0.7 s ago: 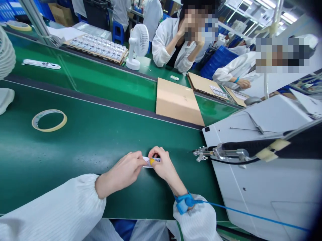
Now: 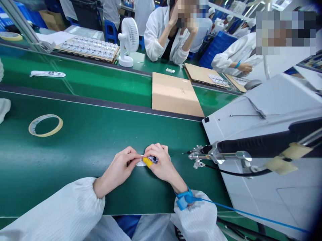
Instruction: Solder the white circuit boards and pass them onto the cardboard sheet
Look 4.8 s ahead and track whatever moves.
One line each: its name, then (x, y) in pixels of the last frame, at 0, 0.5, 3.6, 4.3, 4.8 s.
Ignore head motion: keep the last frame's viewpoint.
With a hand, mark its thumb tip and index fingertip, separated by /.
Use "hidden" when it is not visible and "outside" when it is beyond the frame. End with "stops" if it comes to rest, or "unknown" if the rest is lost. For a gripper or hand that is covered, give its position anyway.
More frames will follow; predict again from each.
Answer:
white circuit board in oblong housing: (149, 161) (155, 161) (167, 73) stops
white circuit board in oblong housing: (48, 74) (48, 74) (135, 101) (129, 153) (117, 151)
left hand: (140, 158)/(144, 160) (141, 159)/(147, 161) (128, 116)/(129, 112) (136, 145)/(135, 150) (133, 145)/(135, 151)
right hand: (144, 158)/(144, 161) (149, 161)/(147, 161) (157, 156)/(154, 157) (145, 151)/(142, 149) (136, 143)/(140, 145)

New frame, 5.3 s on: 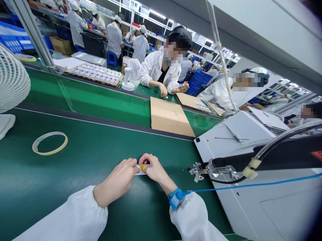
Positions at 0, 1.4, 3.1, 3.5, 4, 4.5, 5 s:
white circuit board in oblong housing: (140, 169) (140, 170) (151, 174) (159, 187) (159, 189) (159, 189) (155, 184)
black electric screwdriver with feed tube: (267, 163) (267, 163) (267, 163) (306, 177) (276, 183) (268, 179) (256, 193)
left hand: (131, 169)/(137, 176) (136, 168)/(138, 170) (151, 176)/(154, 174) (156, 188)/(158, 193) (156, 191)/(158, 196) (156, 192)/(158, 196) (152, 187)/(153, 192)
right hand: (135, 162)/(138, 163) (139, 170)/(138, 171) (297, 175)/(321, 170) (307, 182)/(271, 164) (282, 183)/(256, 169) (263, 186)/(248, 170) (276, 187)/(272, 178)

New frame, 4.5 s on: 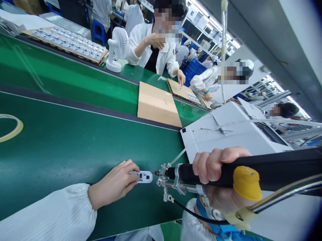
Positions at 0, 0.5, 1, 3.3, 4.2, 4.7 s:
black electric screwdriver with feed tube: (247, 170) (232, 184) (239, 190) (234, 194) (237, 193) outside
left hand: (136, 180)/(137, 183) (132, 175)/(133, 180) (136, 176)/(136, 180) (136, 176)/(136, 181) (136, 176)/(136, 181) (128, 179)/(132, 174)
right hand: (244, 182)/(229, 162) (258, 183)/(254, 170) (239, 190)/(243, 172) (248, 214)/(265, 187) (236, 232)/(218, 177) outside/(315, 135)

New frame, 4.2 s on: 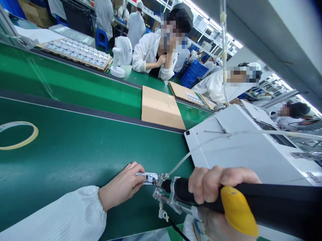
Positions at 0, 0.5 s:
black electric screwdriver with feed tube: (244, 199) outside
left hand: (142, 181)/(142, 186) (134, 183)/(138, 178)
right hand: (244, 237)/(225, 185) outside/(318, 145)

